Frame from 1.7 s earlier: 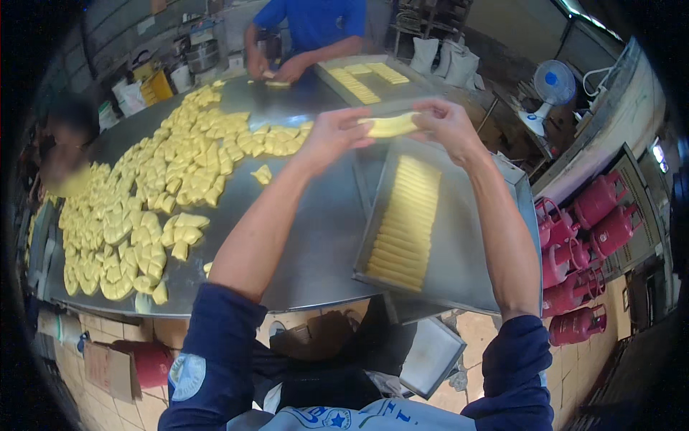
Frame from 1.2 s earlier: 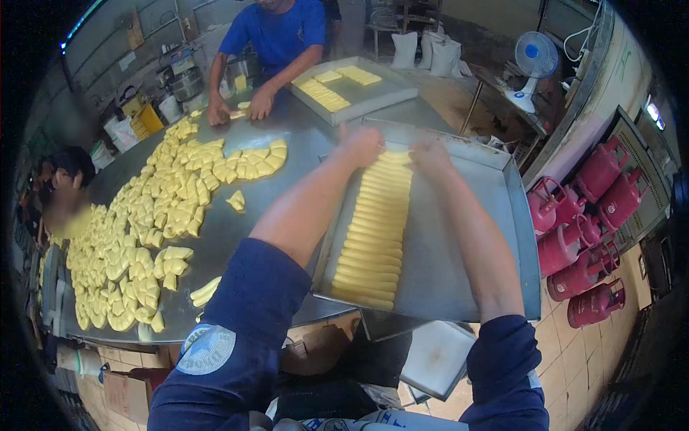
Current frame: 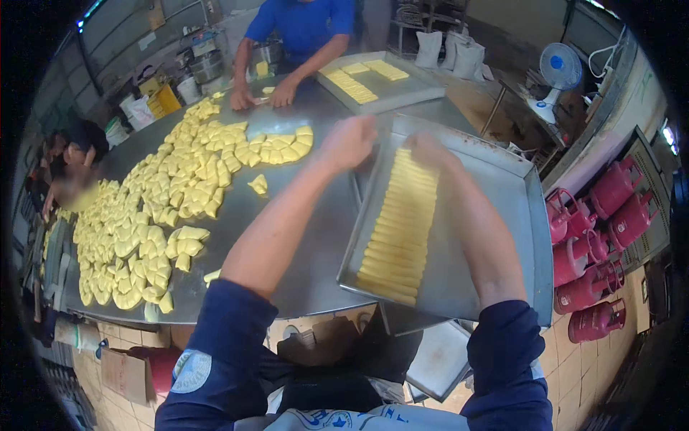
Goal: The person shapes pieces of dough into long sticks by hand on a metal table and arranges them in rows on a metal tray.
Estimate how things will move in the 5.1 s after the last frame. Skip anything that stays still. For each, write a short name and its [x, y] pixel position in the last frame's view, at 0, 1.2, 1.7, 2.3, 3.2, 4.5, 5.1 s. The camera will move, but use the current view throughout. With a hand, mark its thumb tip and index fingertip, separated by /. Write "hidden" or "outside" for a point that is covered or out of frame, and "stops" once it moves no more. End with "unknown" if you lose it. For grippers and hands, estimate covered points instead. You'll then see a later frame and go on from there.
pair of yellow dough sticks: [212, 277] [212, 277] [212, 277] [226, 275] [364, 157] [354, 174] [360, 168]
left hand: [377, 134]/[374, 121] [338, 228]/[320, 207] [235, 255]/[223, 245] [221, 286]/[215, 270] [340, 155]/[345, 152] [292, 150]/[290, 127] [190, 275]/[185, 260]
right hand: [414, 149]/[405, 142] [403, 360]/[409, 363] [341, 311]/[327, 296] [245, 270]/[241, 259] [384, 150]/[378, 145] [356, 159]/[349, 159] [359, 165]/[345, 161]

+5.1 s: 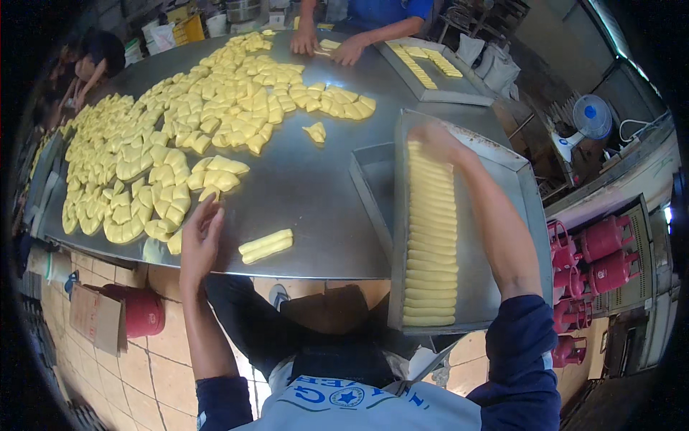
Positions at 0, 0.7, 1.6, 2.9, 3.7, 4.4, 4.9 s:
pair of yellow dough sticks: [266, 246] [263, 247] [433, 135] [423, 137] stops
left hand: [220, 213]/[214, 194] [256, 263]/[247, 243] [414, 125]/[417, 119] [370, 145]/[365, 133] [354, 163]/[351, 147] [342, 166]/[337, 152] [338, 168]/[334, 153]
right hand: [424, 144]/[410, 136] [286, 245]/[279, 232] [448, 140]/[448, 133] [443, 144]/[441, 139] [448, 148]/[435, 127] [453, 151]/[447, 127] [453, 158]/[453, 133]

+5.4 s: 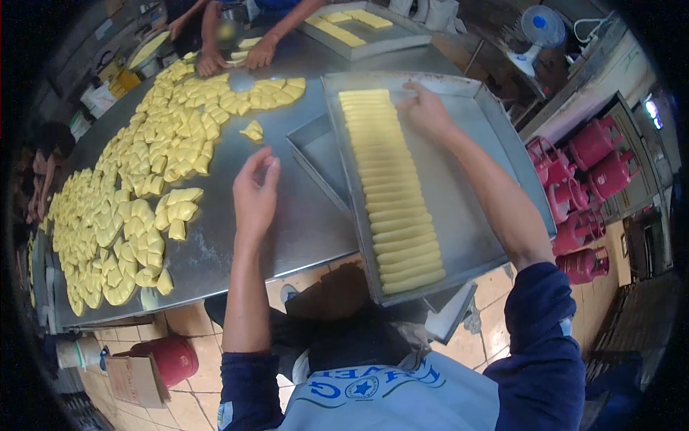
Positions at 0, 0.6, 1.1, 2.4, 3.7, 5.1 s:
metal tray with a row of dough sticks: [431, 176] [431, 176] [431, 176] [458, 180] [486, 123] [486, 123]
empty metal tray: [318, 156] [318, 156] [318, 156] [443, 281] [409, 107] [409, 107]
left hand: [277, 163]/[270, 148] [298, 198]/[292, 184] [299, 209]/[289, 192] [372, 247]/[350, 215] [286, 208]/[299, 201] [210, 250]/[205, 243]
right hand: [412, 112]/[404, 87] [438, 154]/[433, 153] [455, 226]/[438, 215] [454, 277]/[455, 269] [492, 208]/[483, 210] [224, 263]/[215, 246]

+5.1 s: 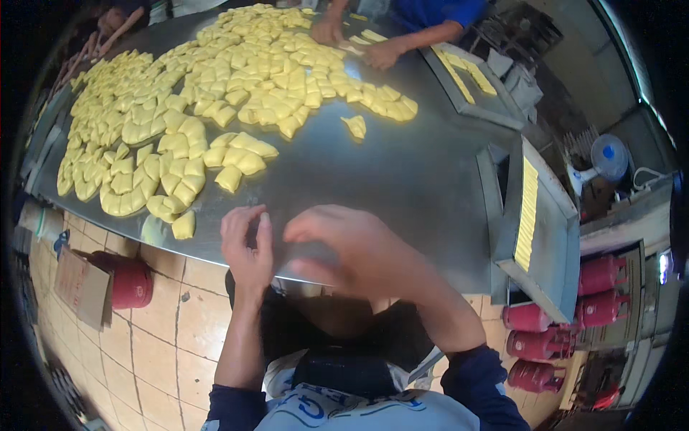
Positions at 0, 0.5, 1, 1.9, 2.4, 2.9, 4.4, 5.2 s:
yellow dough piece: [405, 109] [405, 109] [419, 117] [395, 250] [394, 250] [371, 256] [355, 242] [351, 241]
left hand: [263, 221]/[260, 211] [266, 223]/[265, 219] [269, 221]/[267, 218] [361, 219]/[387, 236] [387, 247]/[383, 233] [374, 253]/[372, 234] [338, 238]/[313, 213] [337, 240]/[305, 212]
right hand: [306, 258]/[304, 233] [419, 110]/[421, 103] [425, 119]/[427, 113] [398, 248]/[395, 231] [392, 254]/[394, 232] [379, 256]/[377, 243] [373, 227]/[393, 209] [362, 235]/[382, 182]

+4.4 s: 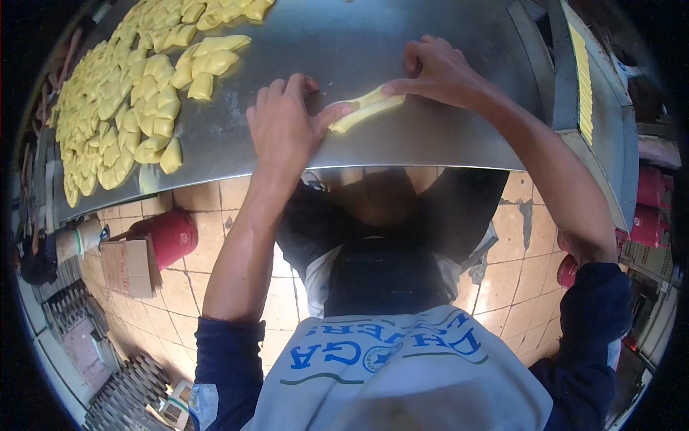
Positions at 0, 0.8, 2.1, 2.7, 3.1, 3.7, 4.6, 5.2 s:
yellow dough piece: [367, 109] [363, 108] [358, 101] [359, 100] [352, 94] [349, 90] [319, 51] [319, 51]
left hand: [346, 109]/[309, 88] [346, 112]/[299, 89] [338, 104]/[290, 88] [350, 95]/[295, 84] [340, 95]/[290, 85] [323, 90]/[290, 87] [276, 61]/[268, 60] [264, 57]/[265, 61]
right hand: [390, 89]/[413, 65] [380, 101]/[394, 39] [354, 104]/[380, 41] [364, 91]/[384, 34] [366, 75]/[388, 41] [381, 62]/[402, 44] [293, 4]/outside [347, 27]/[345, 9]

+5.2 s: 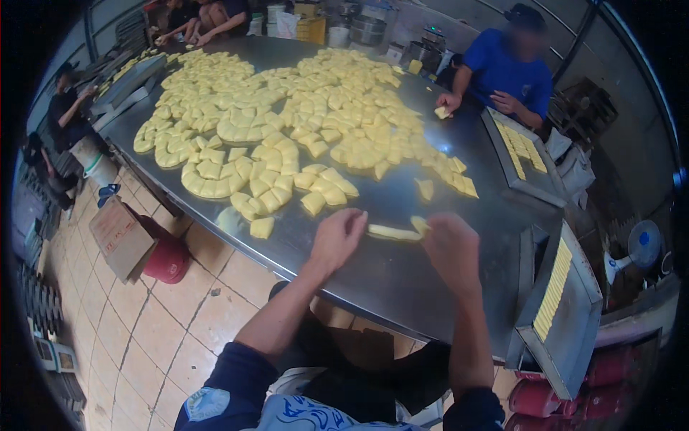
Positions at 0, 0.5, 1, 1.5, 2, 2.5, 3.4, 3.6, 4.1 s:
yellow dough piece: [420, 224] [435, 274] [435, 292] [420, 280] [432, 292] [403, 295] stops
left hand: [367, 218]/[360, 217] [428, 275]/[429, 263] [430, 279]/[431, 279] [412, 272]/[417, 263] [428, 287]/[429, 277] [396, 287]/[375, 266] [398, 295]/[371, 274] [397, 292]/[371, 271] [395, 293]/[370, 265]
right hand: [423, 233]/[429, 222] [448, 282]/[447, 267] [437, 289]/[432, 278] [427, 284]/[431, 266] [445, 279]/[442, 267] [414, 293]/[440, 261] [425, 299]/[430, 291] [426, 291]/[440, 285] [419, 295]/[441, 255]

